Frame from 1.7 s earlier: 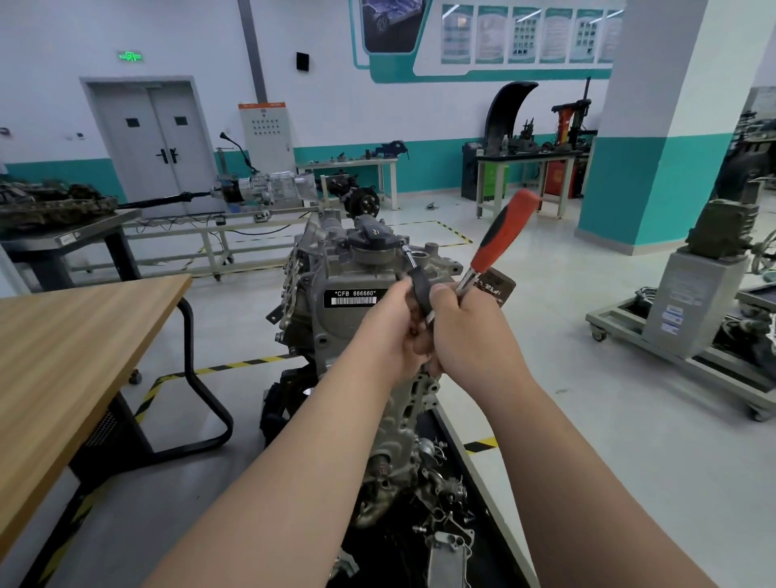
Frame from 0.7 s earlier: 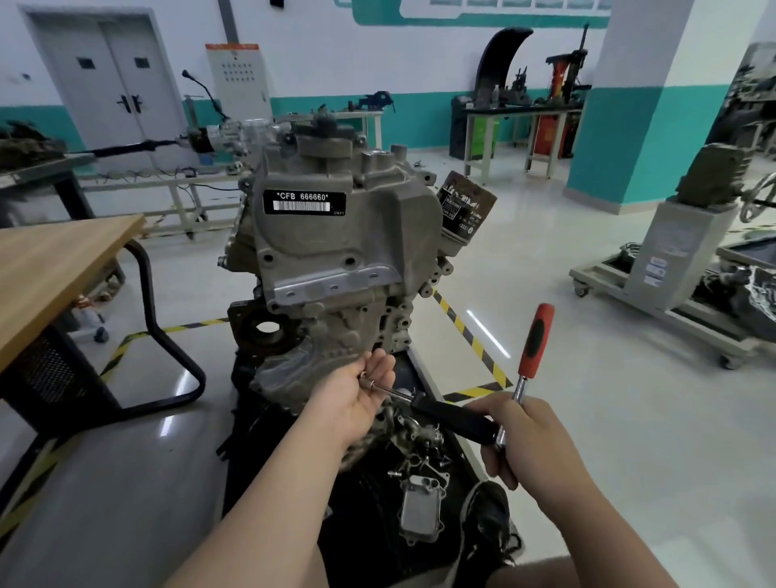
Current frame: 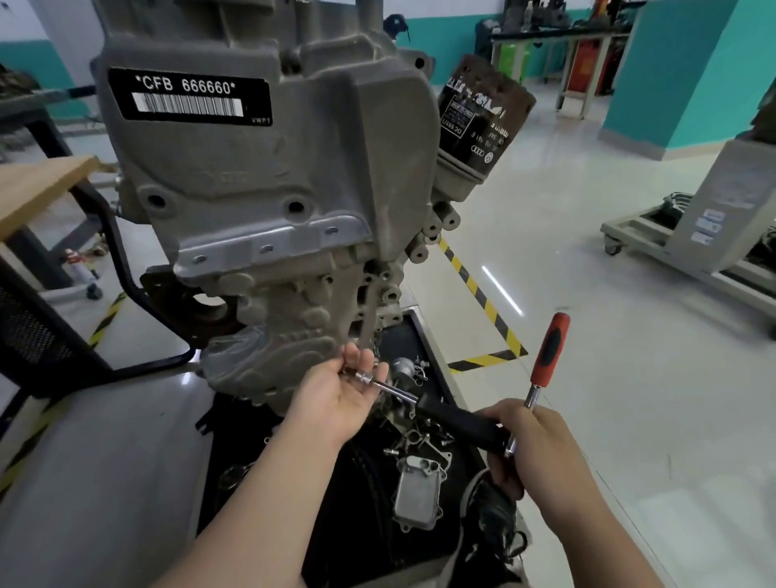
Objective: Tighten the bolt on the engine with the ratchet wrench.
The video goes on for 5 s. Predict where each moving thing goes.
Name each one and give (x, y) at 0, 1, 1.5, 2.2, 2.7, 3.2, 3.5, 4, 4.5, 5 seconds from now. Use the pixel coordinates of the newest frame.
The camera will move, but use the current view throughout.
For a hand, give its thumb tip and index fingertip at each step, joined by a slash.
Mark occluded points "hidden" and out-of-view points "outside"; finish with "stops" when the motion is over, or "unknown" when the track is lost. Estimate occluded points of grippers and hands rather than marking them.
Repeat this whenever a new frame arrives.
red-handled ratchet wrench with black extension: (487, 434) (472, 442) (476, 447) (446, 466) (447, 466) (413, 447) (394, 447) (392, 445) (399, 456) (402, 458)
small metal bolt: (349, 373) (334, 368) (348, 375) (369, 356) (378, 337) (367, 328) (364, 324) hidden hidden hidden
left hand: (343, 354)/(355, 346) (332, 352)/(340, 346) (342, 352)/(356, 356) (361, 335)/(374, 335) (372, 322)/(393, 321) (361, 315)/(386, 317) (359, 317)/(385, 317) stops
right hand: (498, 411)/(466, 427) (491, 422)/(454, 436) (490, 427)/(458, 434) (453, 462)/(434, 456) (456, 454)/(425, 444) (414, 452)/(403, 441) (378, 460)/(384, 437) (376, 457)/(384, 436) (406, 439)/(385, 446) (409, 440)/(384, 453)

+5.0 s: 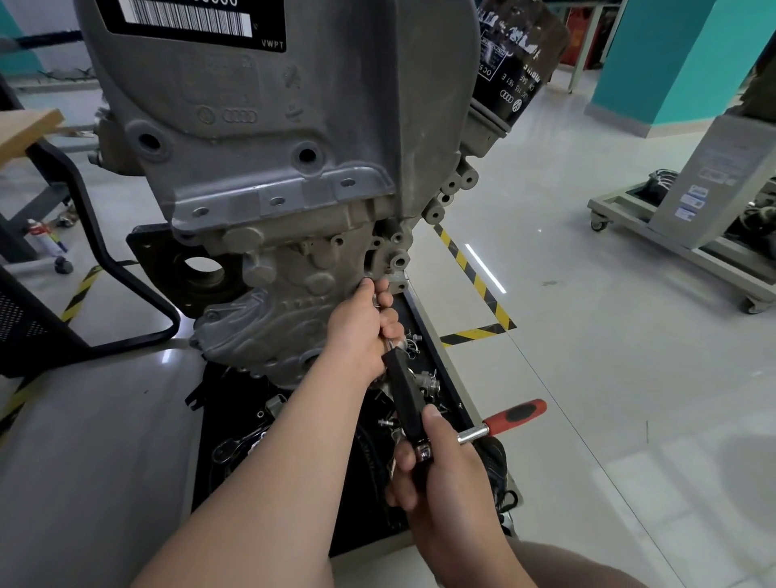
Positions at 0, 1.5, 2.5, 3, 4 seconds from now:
red-handled ratchet wrench with black extension: (415, 424) (430, 435) (407, 421) (422, 437) (415, 420)
left hand: (369, 281)/(389, 285) (400, 331)/(408, 346) (390, 320)/(401, 347) (388, 322)/(400, 349) (406, 343)/(417, 375)
right hand: (424, 407)/(397, 420) (404, 411)/(404, 411) (415, 400)/(388, 400) (392, 410)/(391, 430) (431, 391)/(404, 394)

